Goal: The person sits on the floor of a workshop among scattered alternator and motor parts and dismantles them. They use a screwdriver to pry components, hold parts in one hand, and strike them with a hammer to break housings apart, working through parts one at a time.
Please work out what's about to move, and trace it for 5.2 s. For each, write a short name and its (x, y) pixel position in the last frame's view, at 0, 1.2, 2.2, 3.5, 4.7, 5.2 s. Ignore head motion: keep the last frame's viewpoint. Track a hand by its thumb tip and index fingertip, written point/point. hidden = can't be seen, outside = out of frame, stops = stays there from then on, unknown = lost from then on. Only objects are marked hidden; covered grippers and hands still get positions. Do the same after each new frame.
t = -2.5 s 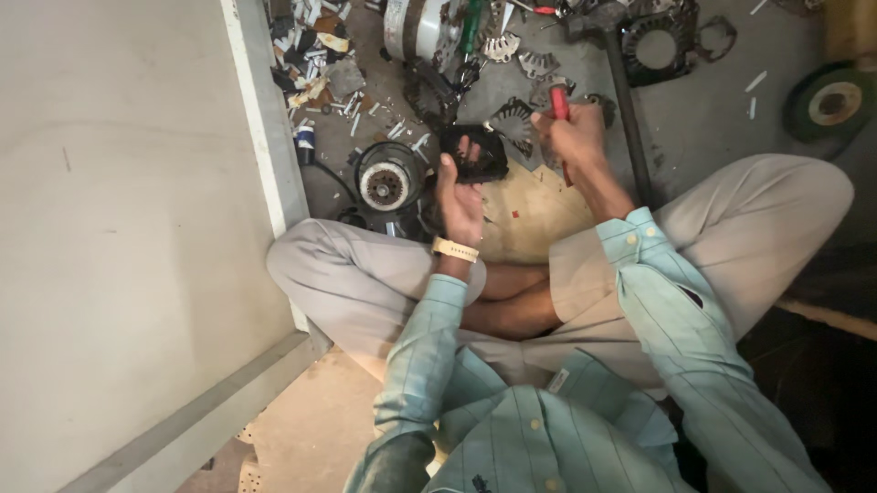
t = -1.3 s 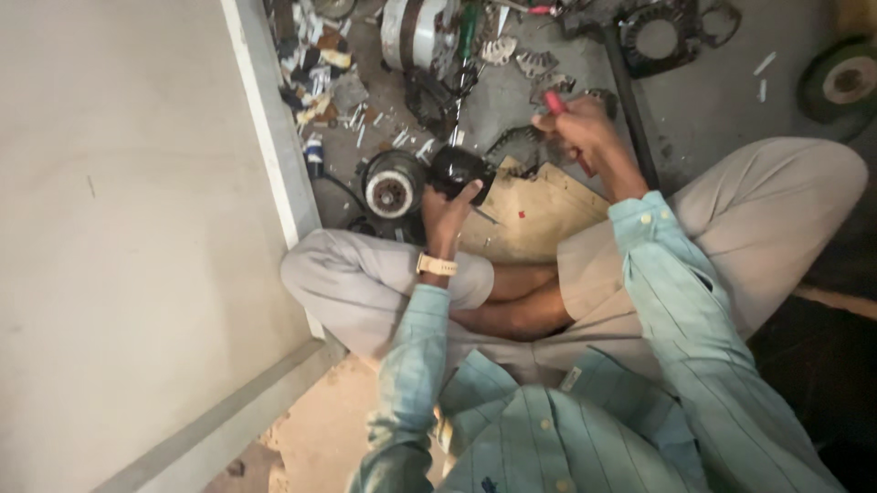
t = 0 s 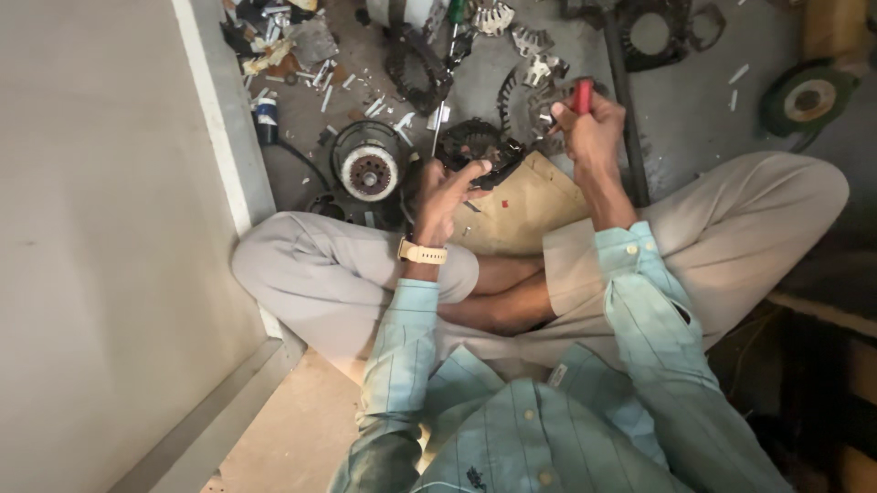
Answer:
red chisel: (584, 101) (513, 158) (524, 160) (607, 183) (568, 188) (567, 193)
dark stator lamination stack: (476, 153) (453, 158) (454, 147) (494, 171) (519, 185) (499, 179)
left hand: (484, 165)/(475, 152) (476, 167)/(461, 158) (473, 159)/(454, 139) (485, 172)/(480, 162) (515, 192)/(507, 179) (498, 186)/(498, 174)
right hand: (557, 107)/(562, 108) (507, 163)/(516, 149) (519, 166)/(535, 159) (639, 162)/(639, 156) (549, 172)/(551, 179) (546, 171)/(546, 168)

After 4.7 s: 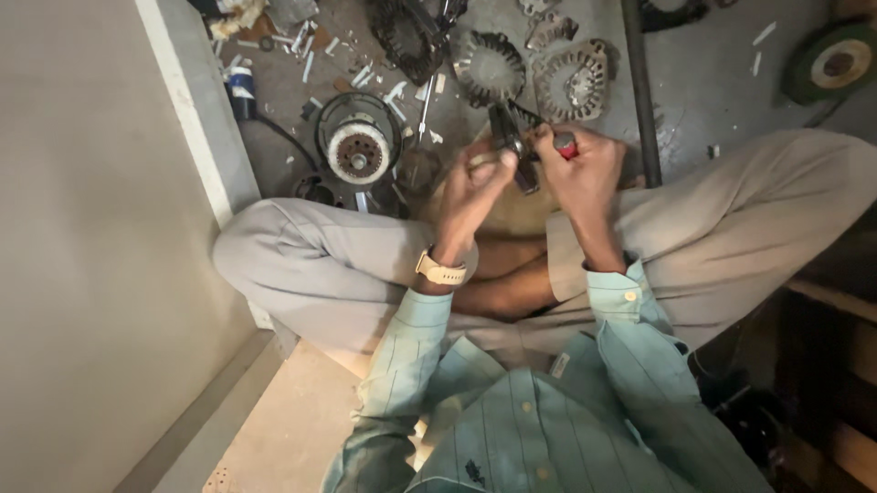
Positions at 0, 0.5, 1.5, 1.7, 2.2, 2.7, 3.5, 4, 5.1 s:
red chisel: (565, 147) (564, 152) (589, 144) (594, 147) (625, 141) (624, 136) (597, 137) (568, 151) (546, 151)
dark stator lamination stack: (513, 145) (491, 138) (478, 111) (488, 118) (520, 129) (535, 138) (498, 118) (506, 120) (494, 133)
thin slotted lamination plate: hidden hidden (539, 65) (542, 68) (591, 64) (589, 62) (576, 76) stops
left hand: (508, 153)/(500, 139) (489, 146)/(489, 134) (459, 142)/(466, 106) (466, 142)/(479, 109) (493, 148)/(512, 118) (509, 155)/(525, 128) (518, 162)/(507, 144) (524, 170)/(511, 150) (501, 142)/(491, 114)
right hand: (544, 129)/(547, 137) (541, 128)/(541, 124) (542, 131)/(567, 93) (557, 126)/(564, 93) (608, 101)/(590, 112) (630, 80)/(611, 112) (559, 105)/(595, 56) (539, 124)/(540, 111) (525, 138)/(517, 124)

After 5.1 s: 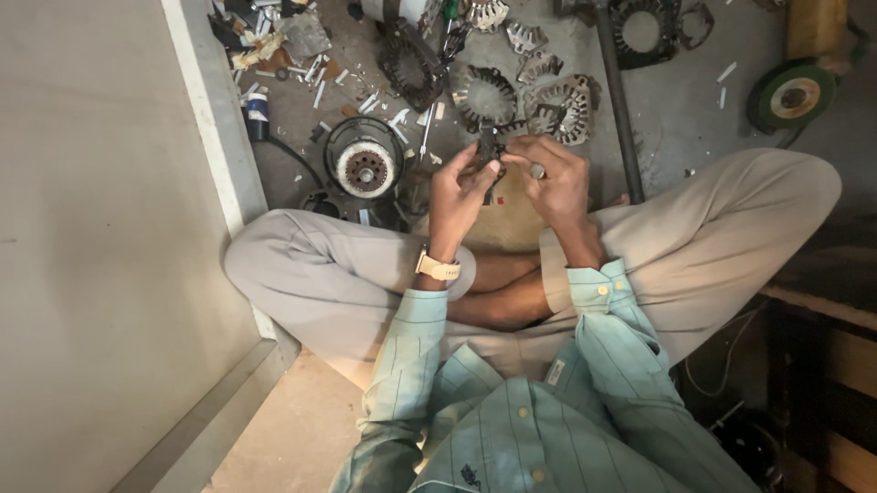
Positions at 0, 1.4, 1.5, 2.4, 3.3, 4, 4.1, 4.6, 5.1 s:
red chisel: (537, 173) (544, 157) (545, 159) (546, 153) (580, 160) (491, 146) (486, 145) (466, 155) hidden
dark stator lamination stack: (489, 157) (485, 167) (486, 168) (474, 148) (475, 165) (484, 165) (482, 166) (471, 176) (472, 189)
bent slotted lamination piece: hidden hidden hidden (505, 123) (515, 139) stops
left hand: (496, 166)/(486, 142) (479, 161)/(471, 149) (479, 164)/(466, 151) (475, 159)/(458, 136) (468, 162)/(458, 152) (475, 163)/(468, 162) (471, 162)/(466, 162) (458, 160)/(465, 161) (460, 183)/(473, 181)
right hand: (518, 162)/(510, 148) (509, 146)/(511, 134) (508, 146)/(512, 134) (513, 138)/(513, 136) (673, 139)/(598, 171) (539, 144)/(523, 164) (534, 148)/(515, 167) (503, 145)/(490, 185) (470, 130)/(469, 163)

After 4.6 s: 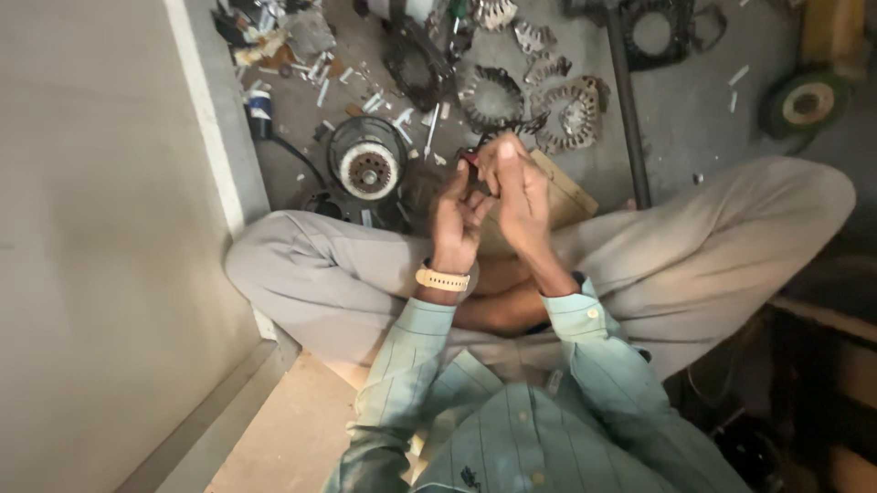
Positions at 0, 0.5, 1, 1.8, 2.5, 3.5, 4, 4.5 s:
hammer with dark handle: (626, 96) (626, 96) (626, 96) (617, 86) (654, 154) (530, 223) (615, 241) (592, 225)
dark stator lamination stack: (477, 178) (473, 190) (464, 184) (514, 190) (512, 188) (497, 172) stops
left hand: (463, 162)/(471, 162) (465, 184)/(478, 182) (481, 193)/(459, 163) (480, 173)/(470, 156) (480, 175)/(471, 157) (474, 194)/(459, 172) (484, 178)/(473, 158) (488, 172)/(473, 155)
right hand: (510, 150)/(496, 189) (477, 133)/(475, 166) (471, 129)/(477, 161) (592, 117)/(628, 100) (629, 206)/(665, 148) (568, 287)/(553, 241) (623, 292)/(639, 261) (619, 283)/(632, 241)

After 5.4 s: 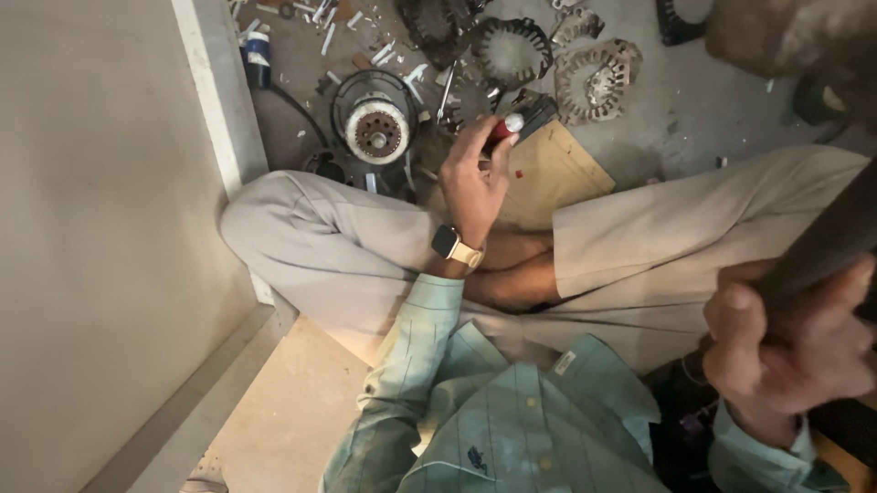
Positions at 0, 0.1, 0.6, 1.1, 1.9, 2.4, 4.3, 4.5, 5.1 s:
red chisel: (504, 130) (505, 129) (505, 124) (514, 123) (467, 114) (494, 136) (484, 168) stops
hammer with dark handle: (829, 226) (703, 190) (586, 193) (628, 177) (634, 105) (641, 64) stops
dark stator lamination stack: (528, 118) (528, 118) (528, 118) (528, 118) (528, 118) (529, 147) (552, 128) stops
bent slotted lamination piece: (473, 104) (473, 104) (473, 104) (473, 104) (473, 104) (473, 104) (427, 121) (428, 120) (524, 57)
left hand: (511, 137)/(497, 117) (509, 138)/(496, 116) (496, 125)/(490, 108) (523, 127)/(511, 105) (471, 113)/(466, 102) (501, 144)/(494, 128) (431, 146)/(392, 130) (425, 144)/(391, 133) (494, 97)/(485, 76)
right hand: (739, 285)/(824, 248) (665, 259)/(687, 240) (597, 254)/(610, 205) (632, 226)/(648, 175) (590, 116)/(628, 82) (539, 132)/(542, 105) unknown

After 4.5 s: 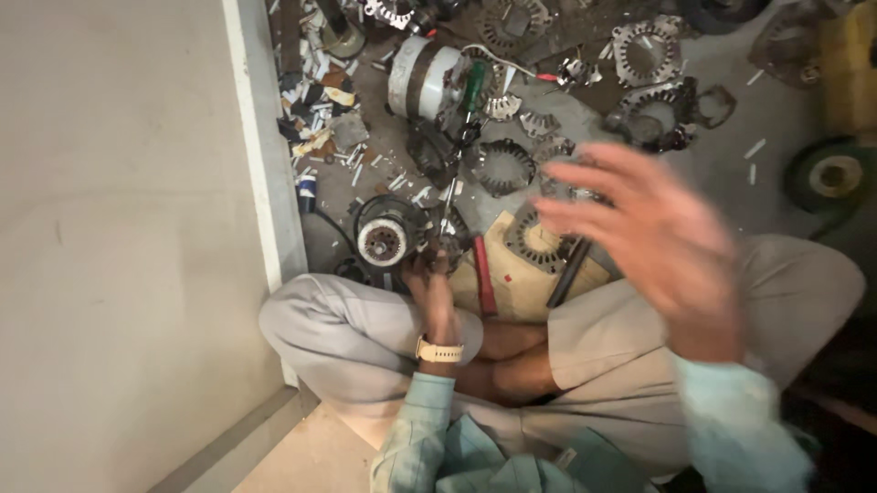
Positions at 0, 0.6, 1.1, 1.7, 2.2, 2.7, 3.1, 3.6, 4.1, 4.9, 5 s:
bent slotted lamination piece: (444, 236) (502, 188) (501, 180) (505, 185) (517, 196) (512, 187) (515, 197) (508, 205) (492, 218) (494, 185) (494, 175)
left hand: (442, 255)/(415, 247) (483, 218)/(477, 202) (483, 194)/(490, 184) (487, 193)/(491, 183) (500, 206)/(497, 193) (496, 204)/(491, 179) (497, 208)/(496, 182) (499, 213)/(499, 188) (493, 214)/(499, 202) (475, 205)/(485, 184) (473, 196)/(477, 175)
right hand: (629, 248)/(598, 169) (529, 203)/(523, 187) (547, 213)/(537, 190) (548, 219)/(548, 202) (554, 210)/(563, 203) (549, 213)/(550, 183) (550, 204)/(547, 166) (534, 204)/(524, 176) (543, 215)/(506, 193) (524, 224)/(511, 185) (518, 210)/(508, 175)

